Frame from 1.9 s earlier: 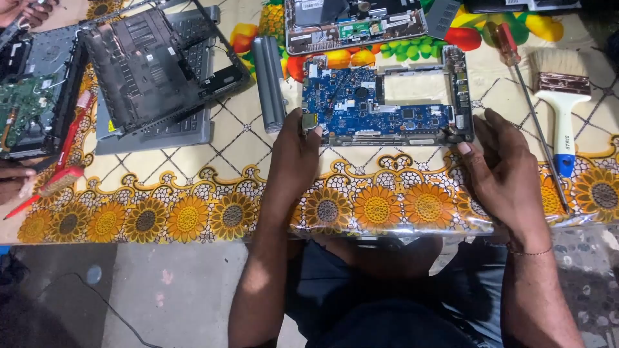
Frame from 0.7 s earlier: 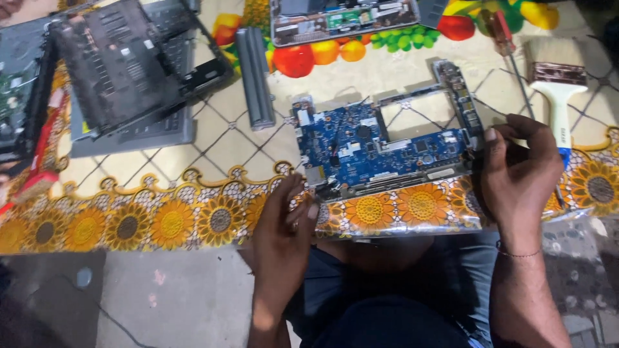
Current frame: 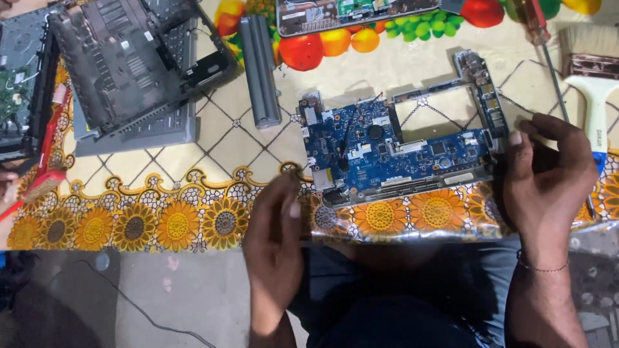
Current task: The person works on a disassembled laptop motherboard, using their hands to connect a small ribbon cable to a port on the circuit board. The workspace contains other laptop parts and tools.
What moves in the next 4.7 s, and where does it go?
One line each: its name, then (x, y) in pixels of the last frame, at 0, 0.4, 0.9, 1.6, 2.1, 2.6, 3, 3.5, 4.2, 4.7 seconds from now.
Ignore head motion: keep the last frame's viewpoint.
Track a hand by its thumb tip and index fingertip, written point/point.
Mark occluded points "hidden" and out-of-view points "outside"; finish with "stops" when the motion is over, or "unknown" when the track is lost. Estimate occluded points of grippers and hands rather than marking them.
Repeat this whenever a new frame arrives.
left hand: (293, 207)/(292, 179) (311, 195)/(297, 160) (312, 173)/(298, 137) (325, 172)/(307, 140) (320, 182)/(304, 145) (320, 177)/(307, 146) (322, 175)/(305, 146) (319, 169)/(313, 148) (317, 172)/(305, 144) (316, 175)/(307, 148)
right hand: (522, 131)/(532, 122) (530, 136)/(530, 123) (527, 130)/(529, 119) (539, 129)/(536, 118) (445, 202)/(445, 172) (422, 182)/(419, 171) (381, 175)/(412, 128) (380, 181)/(396, 142) (396, 223)/(438, 166) (392, 225)/(437, 166)

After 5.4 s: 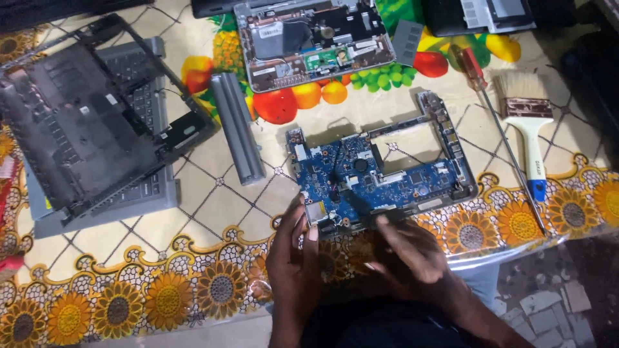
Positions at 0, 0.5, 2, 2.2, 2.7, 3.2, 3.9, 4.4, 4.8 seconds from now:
blue laptop motherboard: (366, 179) (366, 179) (366, 179) (366, 179) (366, 179) (366, 179) (364, 180) (403, 126) (393, 116)
left hand: (311, 231)/(301, 202) (308, 232)/(303, 206) (321, 241)/(305, 215) (317, 244)/(303, 217) (322, 243)/(311, 223) (321, 240)/(318, 223) (302, 246)/(293, 227) (296, 249)/(291, 232) (285, 246)/(277, 227)
right hand: (370, 261)/(385, 220) (372, 268)/(401, 234) (368, 254)/(393, 215) (376, 252)/(390, 207) (370, 256)/(369, 241) (371, 224)/(386, 186) (365, 196)/(375, 156) (412, 138)/(444, 135) (395, 123)/(414, 117)

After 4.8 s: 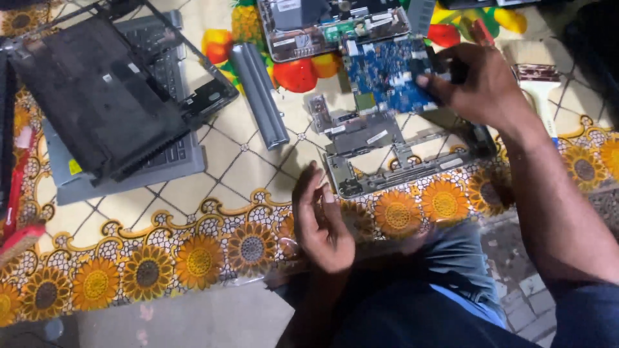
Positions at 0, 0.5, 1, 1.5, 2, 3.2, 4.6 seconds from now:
blue laptop motherboard: (418, 77) (391, 146) (385, 146) (382, 143) (383, 137) (397, 135) (386, 146)
left hand: (322, 197)/(316, 174) (344, 193)/(321, 166) (341, 191)/(323, 170) (342, 195)/(326, 172) (349, 187)/(328, 166) (336, 194)/(330, 175) (464, 155)/(451, 127)
right hand: (421, 82)/(438, 78) (398, 154)/(408, 125) (395, 157)/(406, 129) (391, 150)/(400, 130) (391, 148)/(398, 119) (511, 125)/(506, 105) (482, 161)/(487, 133)

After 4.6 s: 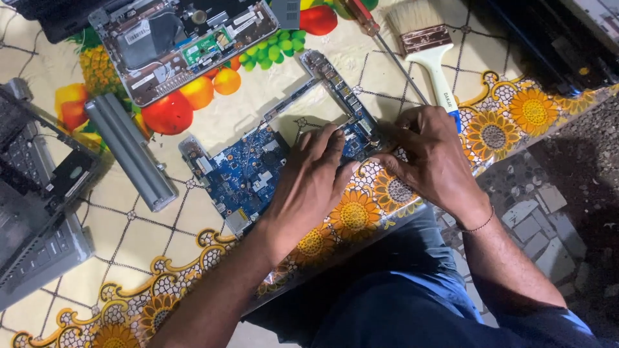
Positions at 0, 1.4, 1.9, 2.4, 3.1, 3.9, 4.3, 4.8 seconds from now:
left hand: (355, 164)/(340, 132) (346, 163)/(338, 133) (342, 167)/(333, 140) (344, 170)/(334, 146) (339, 169)/(334, 125) (329, 148)/(349, 135) (346, 144)/(346, 132) (339, 142)/(346, 135)
right hand: (377, 164)/(378, 130) (379, 163)/(384, 127) (365, 131)/(369, 131) (369, 122)/(372, 118) (364, 118)/(374, 122) (378, 128)/(375, 127) (390, 125)/(376, 126) (376, 123)/(372, 123)

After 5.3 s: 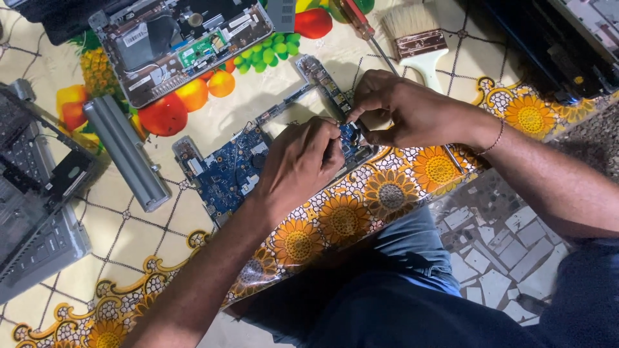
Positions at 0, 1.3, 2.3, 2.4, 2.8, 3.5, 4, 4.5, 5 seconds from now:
right hand: (369, 145)/(347, 125) (369, 144)/(352, 127) (370, 145)/(354, 138) (371, 149)/(348, 136) (373, 151)/(347, 130) (370, 146)/(352, 134) (371, 149)/(341, 133) (371, 150)/(343, 133) (371, 153)/(346, 131)

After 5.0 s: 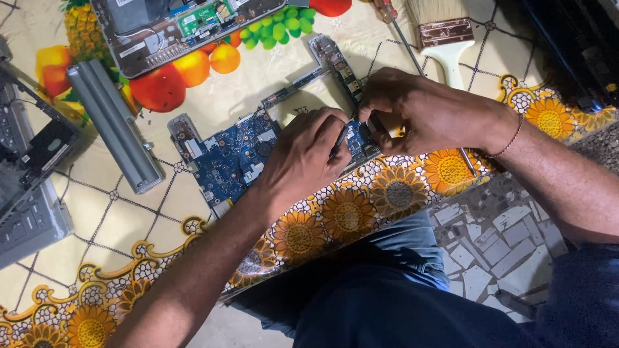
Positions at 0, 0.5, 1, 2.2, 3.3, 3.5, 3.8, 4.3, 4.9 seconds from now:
left hand: (338, 140)/(341, 131) (342, 138)/(344, 129) (340, 140)/(343, 131) (345, 145)/(353, 128) (343, 150)/(362, 119) (343, 144)/(350, 128) (342, 143)/(351, 130) (342, 143)/(353, 125) (344, 145)/(354, 122)
right hand: (383, 148)/(359, 122) (386, 137)/(363, 127) (385, 136)/(365, 117) (381, 131)/(367, 119) (381, 123)/(367, 118) (376, 122)/(366, 119) (371, 122)/(367, 119) (375, 127)/(367, 121) (371, 134)/(365, 121)

